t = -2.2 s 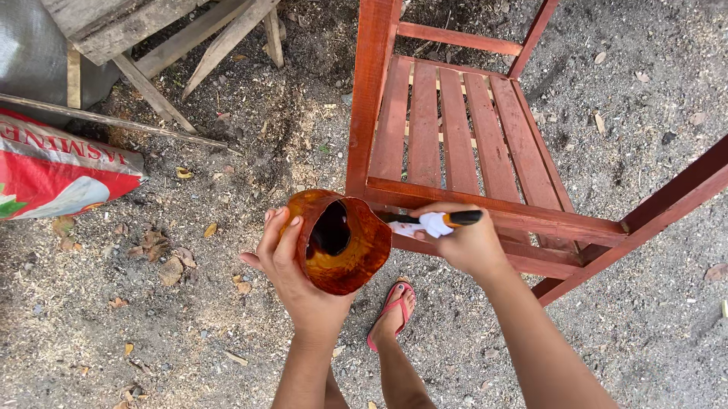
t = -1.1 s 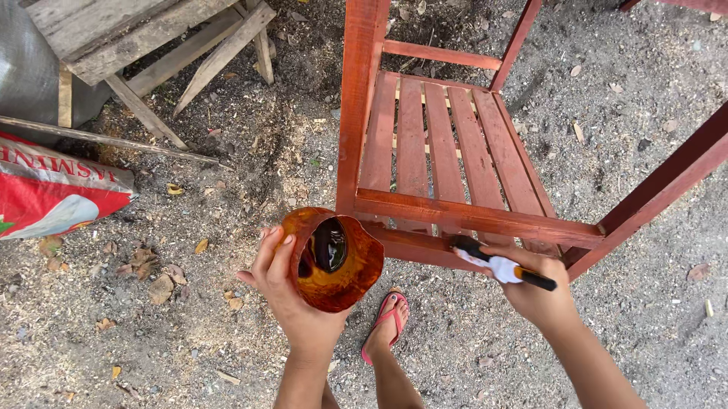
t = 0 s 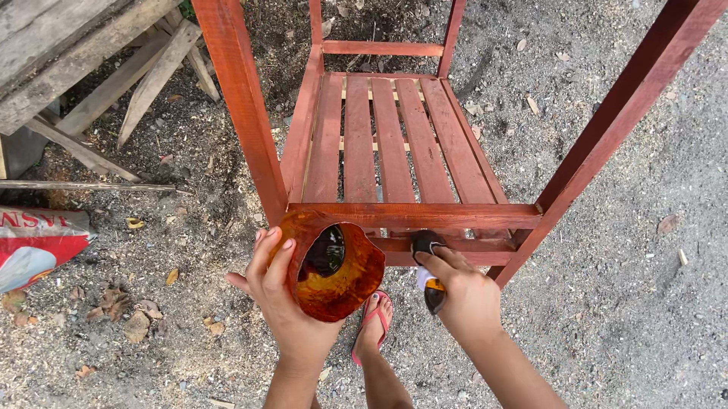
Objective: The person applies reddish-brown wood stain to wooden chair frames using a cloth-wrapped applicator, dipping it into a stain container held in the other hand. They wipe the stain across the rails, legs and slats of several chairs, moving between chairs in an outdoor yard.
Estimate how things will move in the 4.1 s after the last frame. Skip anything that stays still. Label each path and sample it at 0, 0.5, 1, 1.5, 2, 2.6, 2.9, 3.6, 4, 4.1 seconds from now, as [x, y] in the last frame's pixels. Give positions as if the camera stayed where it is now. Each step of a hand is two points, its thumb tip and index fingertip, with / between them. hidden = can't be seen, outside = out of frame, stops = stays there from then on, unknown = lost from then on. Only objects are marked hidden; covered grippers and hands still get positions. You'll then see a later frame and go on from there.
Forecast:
cut plastic bottle stain cup: [330, 266] [347, 274] [361, 280] [364, 285] [383, 269] [404, 273] [376, 272] [372, 270] [297, 275] [256, 275]
cloth-wrapped paintbrush: [429, 273] [484, 271] [494, 278] [491, 255] [530, 307] [513, 254] [509, 245] [551, 259] [458, 260] [414, 263]
left hand: [365, 285]/[289, 244] [381, 294]/[307, 251] [390, 303]/[323, 258] [396, 304]/[326, 261] [408, 285]/[356, 247] [434, 294]/[376, 246] [405, 292]/[347, 252] [402, 287]/[339, 249] [335, 286]/[244, 262] [300, 283]/[199, 267]
right hand: [443, 283]/[426, 256] [492, 270]/[486, 248] [497, 271]/[490, 248] [496, 259]/[492, 230] [517, 301]/[518, 278] [519, 268]/[513, 240] [517, 250]/[505, 238] [535, 262]/[537, 245] [456, 266]/[448, 251] [416, 271]/[406, 255]

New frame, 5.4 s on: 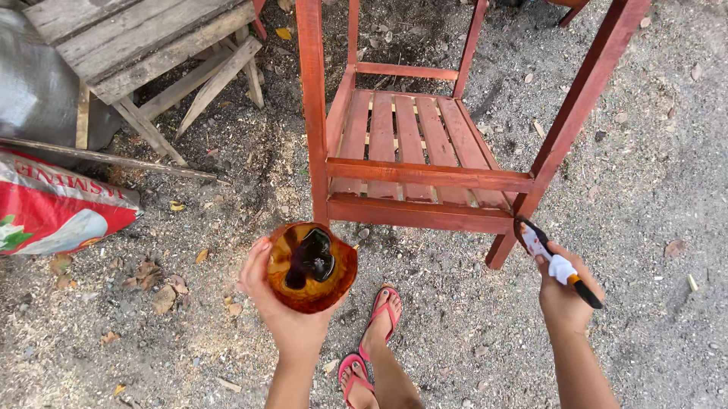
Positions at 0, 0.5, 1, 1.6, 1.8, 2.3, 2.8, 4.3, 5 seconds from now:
cut plastic bottle stain cup: [309, 267] [356, 384] outside outside outside [608, 365] [599, 221] [594, 138] [694, 97]
cloth-wrapped paintbrush: [555, 264] [651, 379] outside outside outside outside [662, 126] [528, 169] outside
left hand: [349, 288]/[266, 253] outside/[300, 346] outside outside/[539, 402] outside [683, 400]/[547, 311] [639, 260]/[545, 168] [655, 151]/[539, 119] outside/[619, 59]
right hand: [540, 263]/[552, 253] [671, 355]/[682, 335] outside outside outside outside [625, 138]/[628, 102] [521, 180]/[503, 149] outside

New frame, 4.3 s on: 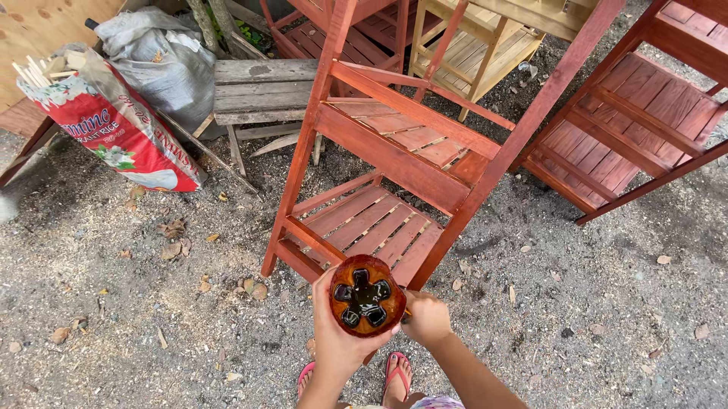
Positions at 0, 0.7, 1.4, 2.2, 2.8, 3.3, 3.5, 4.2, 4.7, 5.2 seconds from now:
cut plastic bottle stain cup: [365, 297] [383, 298] [397, 350] [430, 309] [270, 253] [196, 192] [233, 167] [306, 41] outside outside
cloth-wrapped paintbrush: [407, 311] [537, 241] [571, 365] [535, 330] [290, 275] [235, 212] [343, 173] outside outside [424, 0]
left hand: [398, 325]/[341, 270] [411, 336]/[359, 261] [419, 403]/[369, 309] [466, 339]/[387, 268] [308, 272]/[239, 221] [233, 225]/[160, 154] [263, 202]/[203, 139] [325, 79]/[286, 11] [339, 14]/outside outside
right hand: [398, 316]/[398, 288] [518, 231]/[536, 218] [571, 357]/[568, 338] [504, 359]/[503, 302] [299, 293]/[269, 254] [214, 224]/[214, 179] [330, 169]/[347, 147] outside outside outside

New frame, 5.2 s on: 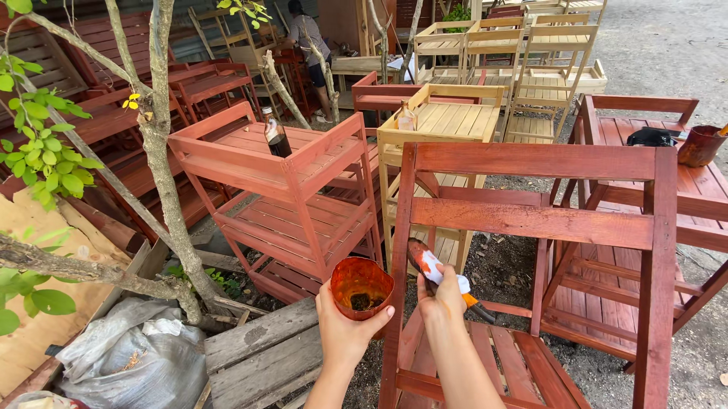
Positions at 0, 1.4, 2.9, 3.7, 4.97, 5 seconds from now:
cut plastic bottle stain cup: [361, 289] [346, 329] [351, 344] [356, 347] outside outside
cloth-wrapped paintbrush: [445, 278] [444, 333] [441, 351] [438, 334] outside outside
left hand: [391, 308]/[339, 277] [378, 349]/[327, 315] [386, 366]/[335, 329] [392, 371]/[340, 331] outside/[440, 399] outside/[443, 406]
right hand: [439, 250]/[439, 256] [430, 314]/[444, 303] [425, 340]/[436, 327] [421, 334]/[428, 329] outside outside

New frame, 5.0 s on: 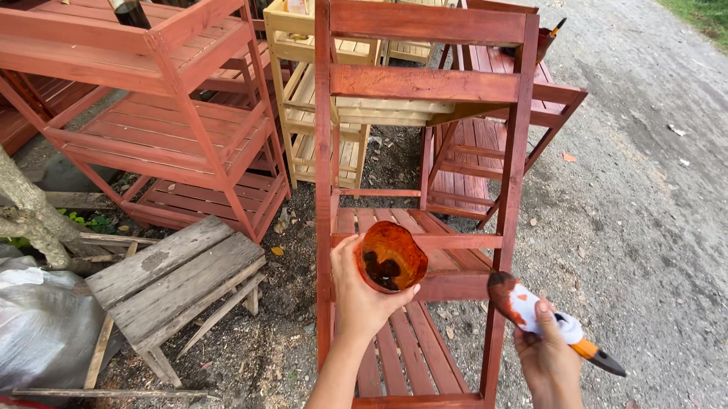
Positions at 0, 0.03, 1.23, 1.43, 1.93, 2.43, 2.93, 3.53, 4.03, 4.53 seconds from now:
cut plastic bottle stain cup: [390, 258] [393, 263] [516, 370] [551, 390] outside [522, 381] [473, 325] [465, 304] [411, 296] [410, 312]
cloth-wrapped paintbrush: [548, 320] [557, 327] [695, 391] [694, 387] [715, 403] [643, 392] [523, 346] [501, 352] [504, 334] [472, 292]
left hand: [413, 286]/[363, 237] [414, 292]/[366, 242] [546, 402]/[490, 342] outside/[517, 364] outside/[545, 389] outside/[500, 355] [489, 354]/[467, 300] [462, 327]/[469, 292] [429, 321]/[395, 271] [430, 340]/[393, 283]
right hand: [542, 308]/[542, 302] [553, 315]/[553, 309] [708, 389]/[693, 371] [706, 387]/[688, 367] [710, 407]/[691, 367] [605, 399]/[610, 361] [491, 353]/[495, 319] [474, 345]/[484, 322] [512, 339]/[500, 304] [476, 291]/[472, 272]

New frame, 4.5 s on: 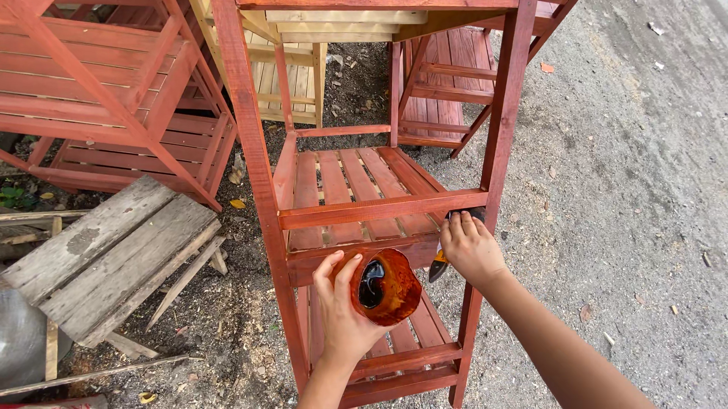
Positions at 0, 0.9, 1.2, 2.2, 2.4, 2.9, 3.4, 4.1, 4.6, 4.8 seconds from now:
cut plastic bottle stain cup: [381, 286] [379, 290] [386, 285] [398, 295] [382, 313] [335, 367] [337, 359] [297, 374] [321, 355] [289, 369]
cloth-wrapped paintbrush: [450, 243] [457, 235] [492, 263] [498, 292] [507, 262] [353, 284] [476, 270] [337, 277] [454, 265] [380, 275]
left hand: [406, 313]/[358, 256] [403, 316]/[355, 260] [413, 311]/[362, 254] [423, 315]/[368, 273] [410, 330]/[348, 294] [374, 373]/[293, 357] [376, 365]/[295, 344] [344, 373]/[253, 363] [365, 359]/[284, 342] [334, 368]/[245, 361]
right hand: [455, 241]/[450, 220] [463, 244]/[454, 218] [492, 271]/[482, 244] [486, 295]/[485, 273] [486, 263]/[494, 245] [352, 287]/[345, 266] [461, 264]/[473, 248] [335, 276]/[325, 256] [437, 266]/[439, 246] [371, 273]/[366, 257]

